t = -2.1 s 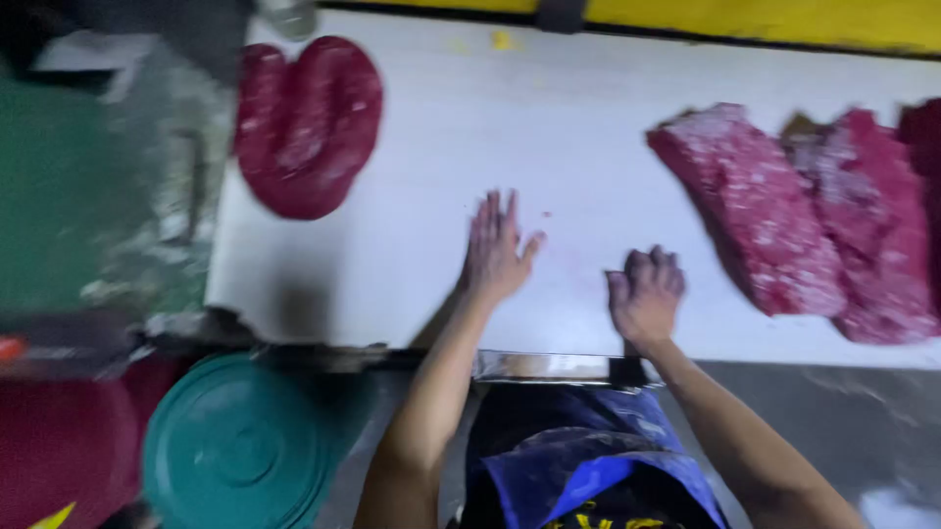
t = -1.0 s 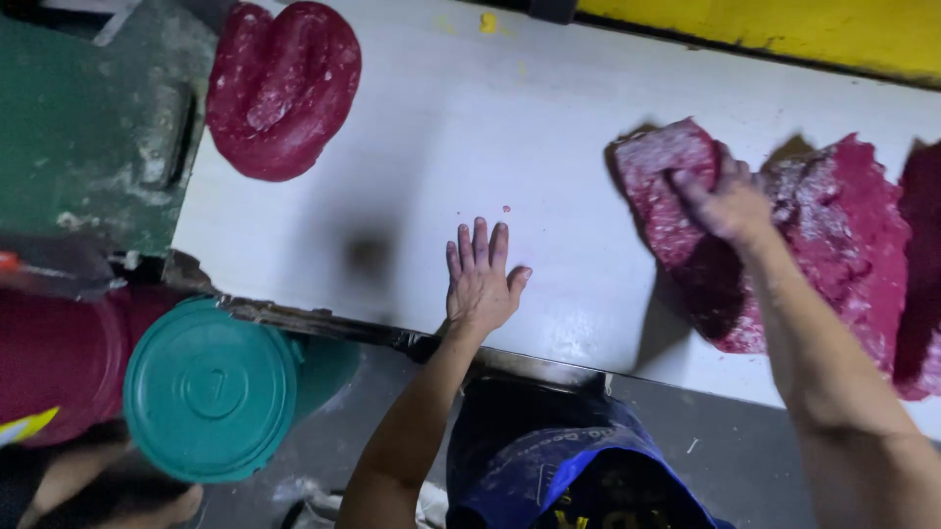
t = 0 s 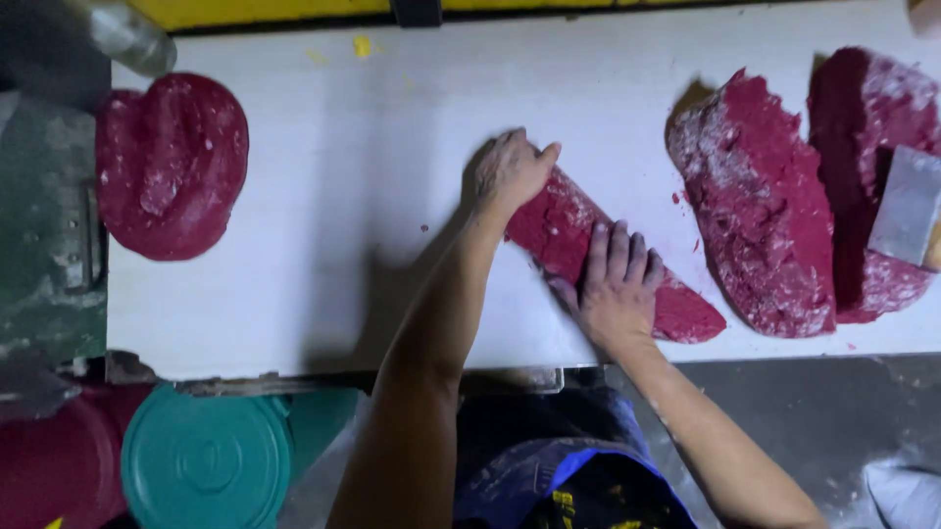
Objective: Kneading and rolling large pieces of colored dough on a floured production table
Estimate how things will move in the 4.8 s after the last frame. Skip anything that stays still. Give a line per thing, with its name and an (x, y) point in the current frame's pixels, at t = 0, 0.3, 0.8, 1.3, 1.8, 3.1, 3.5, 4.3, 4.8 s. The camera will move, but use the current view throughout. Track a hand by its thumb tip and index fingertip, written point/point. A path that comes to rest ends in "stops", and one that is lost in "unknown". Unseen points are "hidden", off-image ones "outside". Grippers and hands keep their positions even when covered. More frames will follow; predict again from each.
long piece of dark red dough: (591, 242) (579, 243) (579, 240) (559, 276) (573, 250) (588, 208) (586, 219) (535, 240) (513, 257)
left hand: (557, 145)/(525, 134) (552, 153)/(526, 139) (546, 166)/(524, 168) (555, 294)/(562, 250) (578, 231)/(580, 210) (594, 269)/(633, 191) (561, 205)/(558, 153) (494, 215)/(493, 176) (519, 189)/(508, 166)
right hand: (556, 285)/(600, 225) (604, 311)/(656, 222) (614, 308)/(633, 220) (529, 316)/(557, 270) (544, 299)/(587, 228) (609, 285)/(652, 205) (571, 266)/(623, 191) (531, 285)/(578, 237) (508, 325)/(566, 248)

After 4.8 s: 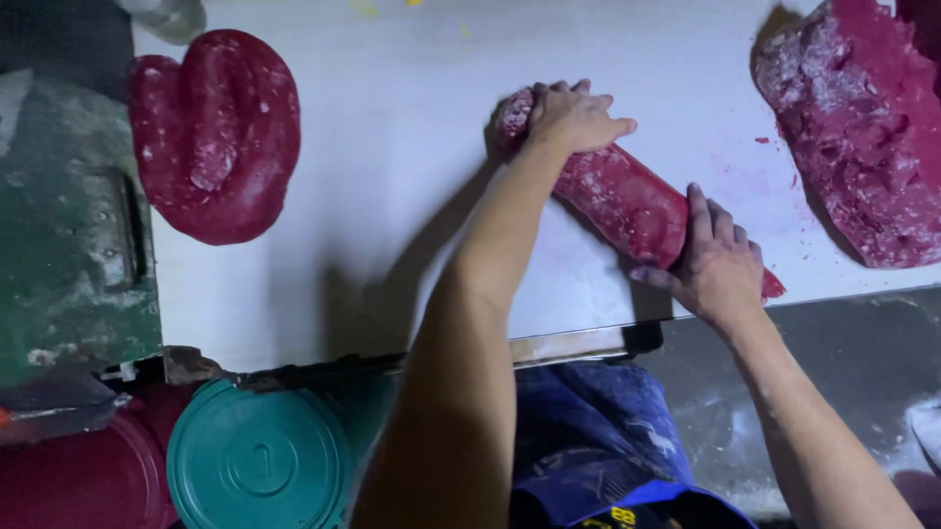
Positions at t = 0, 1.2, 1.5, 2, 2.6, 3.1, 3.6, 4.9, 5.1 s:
long piece of dark red dough: (629, 201) (605, 194) (595, 151) (577, 187) (578, 94) (621, 192) (591, 101) (611, 230) (612, 232)
left hand: (639, 122)/(611, 101) (597, 184)/(573, 152) (602, 92)/(566, 97) (513, 180)/(477, 138) (514, 31)/(492, 48) (600, 229)/(591, 173) (638, 37)/(597, 14) (742, 226)/(759, 177) (749, 233)/(750, 190)
right hand: (633, 275)/(698, 184) (610, 213)/(616, 161) (606, 117)/(606, 100) (564, 247)/(585, 189) (583, 37)/(574, 45) (667, 258)/(684, 194) (647, 30)/outside (782, 187)/(745, 186) (777, 178)/(749, 193)

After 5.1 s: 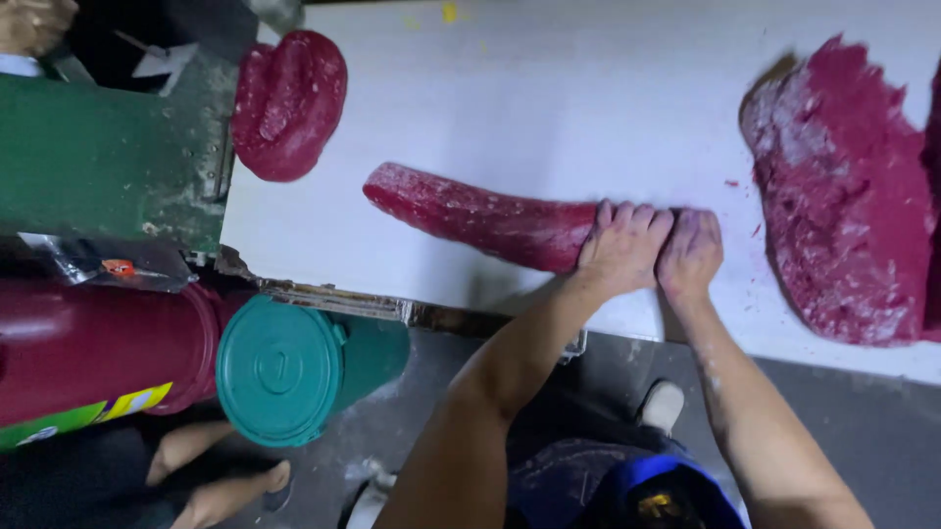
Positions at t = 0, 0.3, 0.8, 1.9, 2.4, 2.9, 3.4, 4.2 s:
long piece of dark red dough: (540, 234) (523, 217) (517, 202) (512, 166) (504, 180) (498, 163) (481, 148) (499, 145)
left hand: (661, 260)/(666, 220) (586, 268)/(589, 186) (593, 282)/(580, 167) (496, 192)/(481, 138) (461, 221)/(430, 142) (462, 193)/(425, 130) (398, 108)/(394, 108) (436, 78)/(435, 79)
right hand: (691, 212)/(675, 225) (597, 263)/(617, 210) (602, 228)/(615, 182) (501, 200)/(519, 135) (476, 225)/(466, 158) (453, 197)/(459, 128) (404, 151)/(411, 100) (533, 123)/(554, 115)

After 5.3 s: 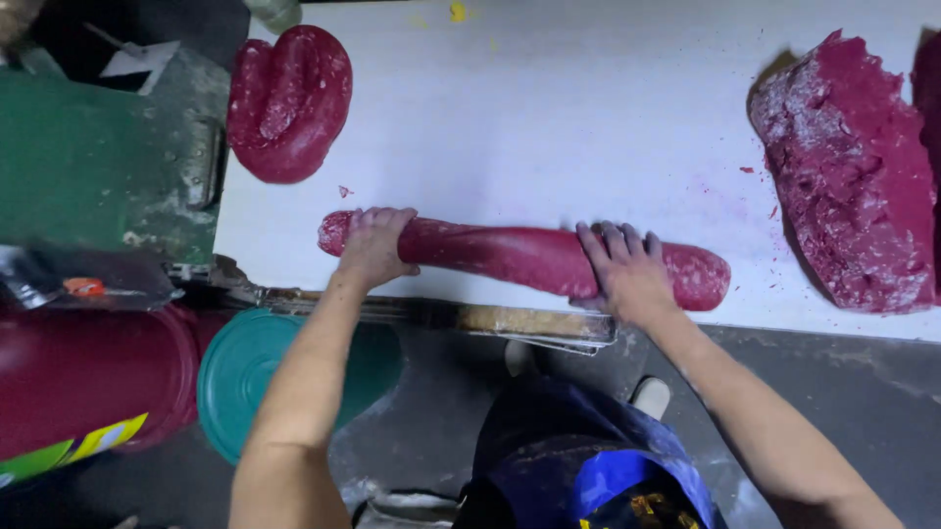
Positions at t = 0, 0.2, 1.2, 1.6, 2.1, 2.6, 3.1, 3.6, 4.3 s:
long piece of dark red dough: (525, 257) (532, 254) (520, 240) (534, 239) (553, 243) (536, 238) (527, 233) (524, 223) (513, 215)
left hand: (421, 277)/(414, 213) (439, 303)/(403, 235) (639, 323)/(665, 218) (665, 285)/(668, 218) (707, 255)/(712, 220) (646, 271)/(629, 203) (568, 284)/(533, 194) (553, 272)/(514, 184) (468, 270)/(419, 199)
right hand: (580, 306)/(579, 226) (587, 301)/(585, 229) (663, 313)/(695, 214) (685, 294)/(689, 224) (729, 217)/(720, 227) (635, 248)/(660, 199) (583, 275)/(598, 208) (562, 261)/(570, 188) (498, 266)/(468, 197)

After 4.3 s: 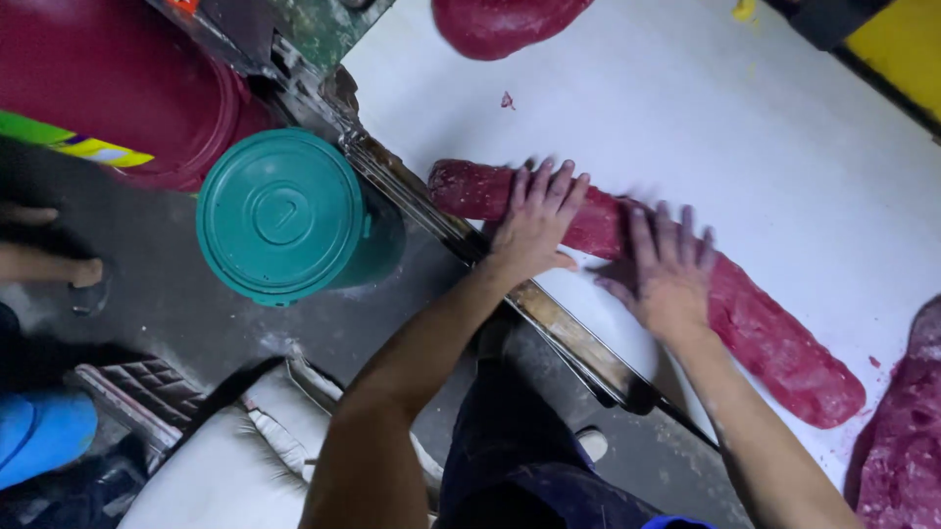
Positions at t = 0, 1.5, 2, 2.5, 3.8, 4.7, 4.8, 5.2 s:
long piece of dark red dough: (662, 257) (617, 218) (644, 222) (655, 227) (673, 215) (724, 259) (711, 256) (701, 249)
left hand: (570, 268)/(589, 176) (474, 135)/(475, 131) (541, 197)/(542, 148) (548, 181)/(553, 134) (670, 307)/(745, 219) (749, 443)/(856, 390) (745, 412)/(844, 366) (738, 423)/(853, 366)
right hand: (604, 287)/(634, 209) (474, 203)/(481, 150) (562, 243)/(593, 188) (566, 252)/(601, 189) (727, 361)/(825, 326) (730, 436)/(816, 393) (755, 420)/(837, 384) (755, 422)/(844, 383)

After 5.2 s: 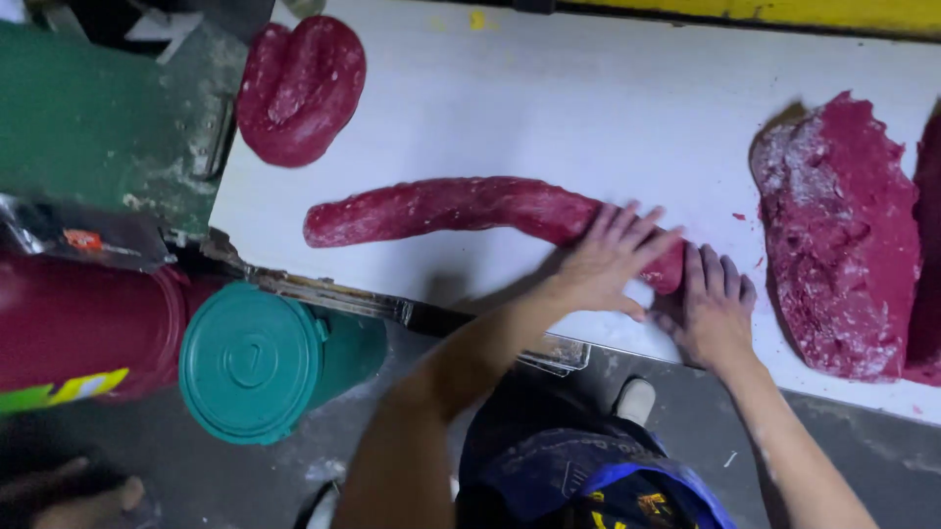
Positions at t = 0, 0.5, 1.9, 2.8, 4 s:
long piece of dark red dough: (526, 206) (501, 196) (473, 224) (493, 279) (491, 185)
left hand: (643, 325)/(679, 230) (552, 251)/(531, 158) (384, 198)/(380, 191) (424, 271)/(409, 241) (370, 193)/(364, 182)
right hand: (651, 317)/(693, 245) (595, 262)/(640, 206) (475, 221)/(495, 198) (485, 283)/(495, 250) (489, 222)/(503, 149)

